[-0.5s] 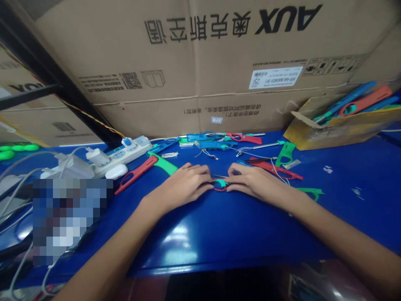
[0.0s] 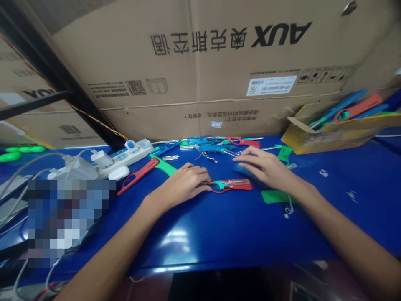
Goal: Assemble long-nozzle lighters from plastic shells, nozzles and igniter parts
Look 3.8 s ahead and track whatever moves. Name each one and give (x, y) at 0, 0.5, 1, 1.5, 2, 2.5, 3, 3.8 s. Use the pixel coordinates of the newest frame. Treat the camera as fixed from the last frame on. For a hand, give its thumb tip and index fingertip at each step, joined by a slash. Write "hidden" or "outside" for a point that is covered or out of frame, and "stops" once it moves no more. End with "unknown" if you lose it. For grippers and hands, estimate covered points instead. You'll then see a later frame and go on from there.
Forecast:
red plastic lighter shell half: (271, 172) (271, 172) (274, 175) (278, 178) (268, 142) (244, 152) (239, 160) (231, 178)
left hand: (212, 189)/(211, 185) (215, 188)/(219, 181) (217, 193)/(222, 189) (219, 186)/(222, 179) (212, 171)/(216, 162) (220, 180)/(220, 164) (211, 170)/(216, 163) (209, 181)/(209, 179)
right hand: (243, 166)/(232, 163) (256, 156)/(250, 156) (254, 168)/(252, 167) (259, 167)/(262, 167) (265, 143)/(269, 145) (250, 151)/(248, 152) (243, 166)/(245, 160) (238, 182)/(234, 172)

